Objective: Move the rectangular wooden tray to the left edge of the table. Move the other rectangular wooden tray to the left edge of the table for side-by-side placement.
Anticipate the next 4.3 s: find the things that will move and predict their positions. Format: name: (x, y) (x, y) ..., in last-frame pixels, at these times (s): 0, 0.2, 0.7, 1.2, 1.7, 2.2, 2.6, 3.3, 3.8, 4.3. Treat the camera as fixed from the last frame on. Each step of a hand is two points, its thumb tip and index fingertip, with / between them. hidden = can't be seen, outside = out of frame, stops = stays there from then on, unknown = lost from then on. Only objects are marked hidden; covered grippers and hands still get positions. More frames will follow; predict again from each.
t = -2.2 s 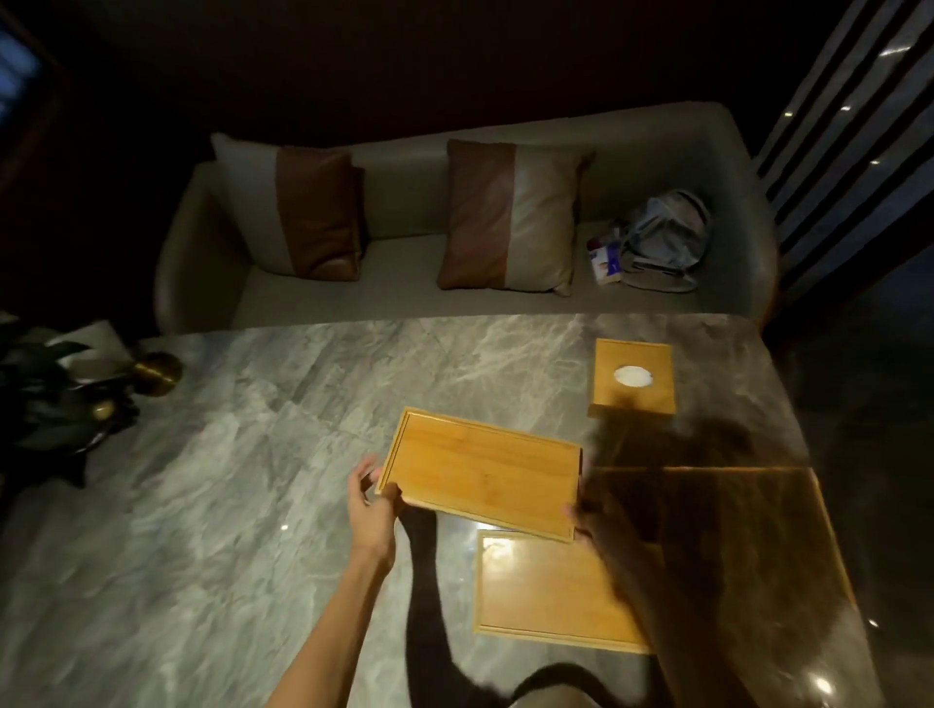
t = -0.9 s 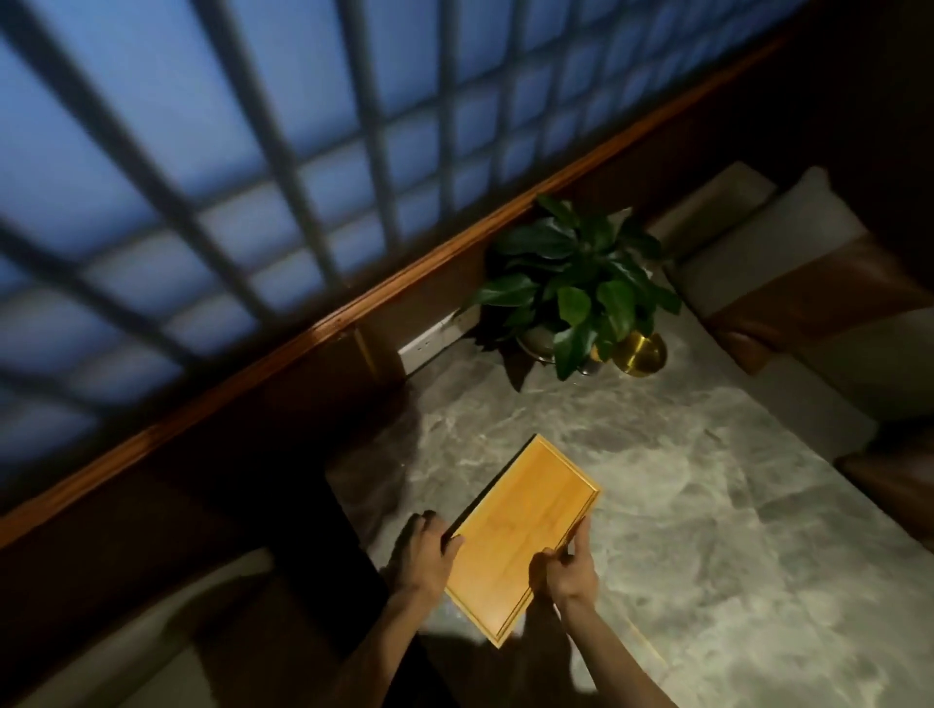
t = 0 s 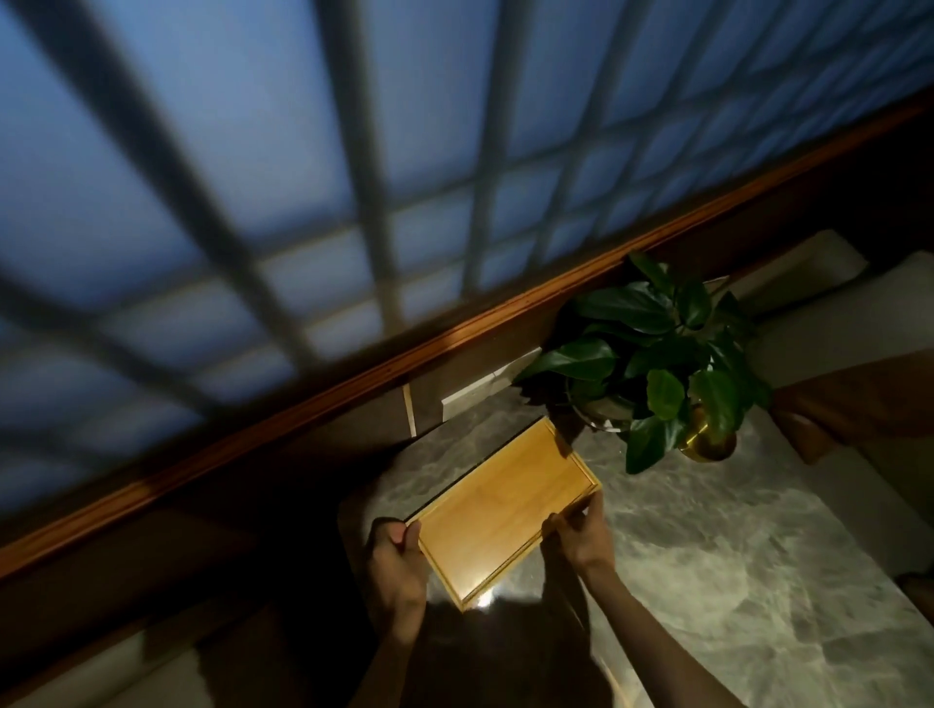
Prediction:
rectangular wooden tray: (502, 509) (502, 470) (493, 446) (495, 446) stops
left hand: (419, 524)/(411, 533) (422, 482)/(415, 489) (443, 492)/(411, 459) (442, 491)/(414, 461) (462, 513)/(437, 478) (453, 518)/(439, 474) (517, 563)/(503, 521) outside outside outside
right hand: (553, 516)/(585, 487) (547, 482)/(573, 457) (550, 457)/(577, 433) (549, 458)/(578, 429) (514, 508)/(532, 456) (506, 535)/(529, 464) (610, 591)/(611, 556) outside outside outside

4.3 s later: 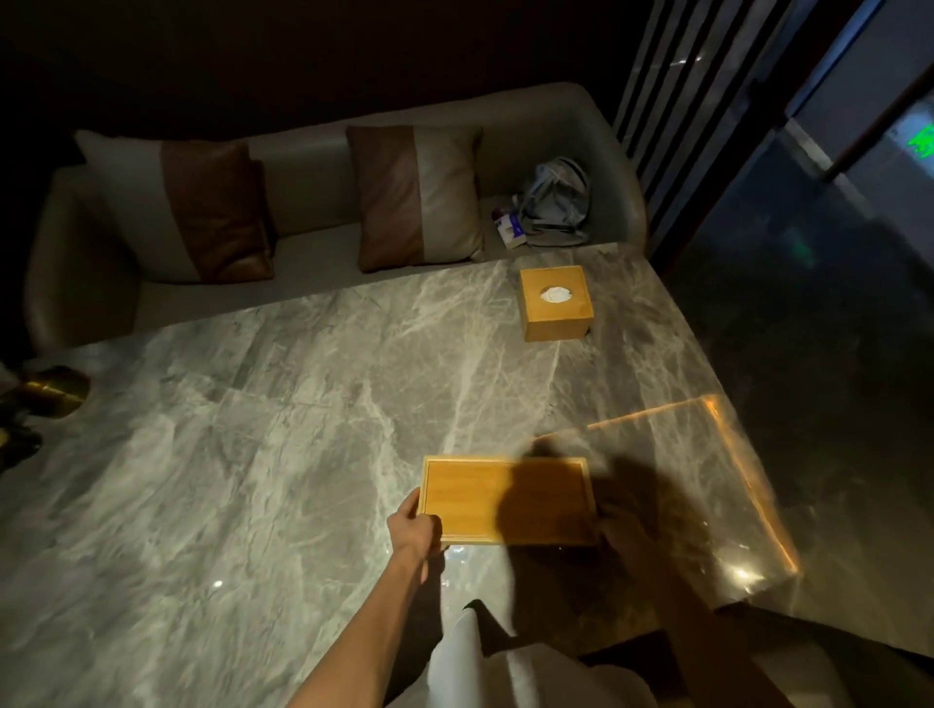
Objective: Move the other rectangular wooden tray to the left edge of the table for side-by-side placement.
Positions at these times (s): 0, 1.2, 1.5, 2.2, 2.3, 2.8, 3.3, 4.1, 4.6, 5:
rectangular wooden tray: (506, 501) (64, 607) outside (13, 629) (9, 629) outside outside stops
left hand: (429, 526)/(425, 491) (23, 668)/(52, 631) outside outside outside outside outside outside unknown
right hand: (593, 524)/(592, 509) (133, 576)/(142, 577) (62, 609)/(38, 617) (56, 619)/(84, 593) (48, 624)/(79, 589) (37, 580)/(58, 559) (21, 569)/(42, 537) (20, 577)/(35, 551) outside/(2, 566) (77, 552)/(68, 545)

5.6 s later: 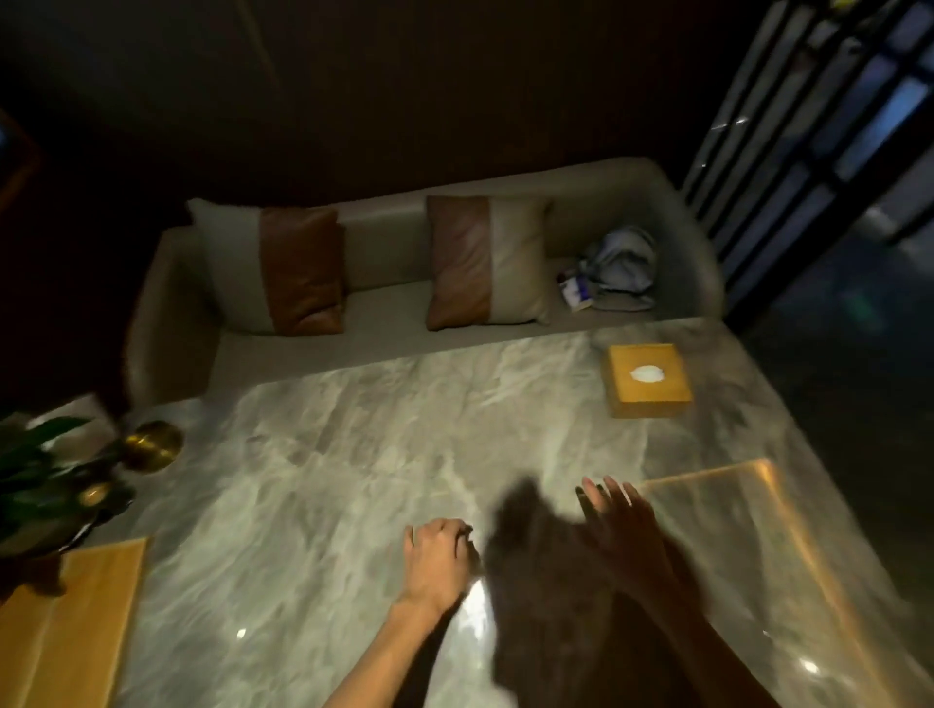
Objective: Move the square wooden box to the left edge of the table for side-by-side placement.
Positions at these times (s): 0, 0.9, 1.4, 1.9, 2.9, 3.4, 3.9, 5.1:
square wooden tissue box: (647, 378) (641, 391) (535, 480) (330, 663) outside outside outside outside
left hand: (462, 536)/(470, 532) (609, 396)/(603, 396) (507, 498)/(506, 492) (307, 684)/(298, 651) outside outside outside outside
right hand: (577, 523)/(586, 493) (650, 400)/(656, 420) unknown

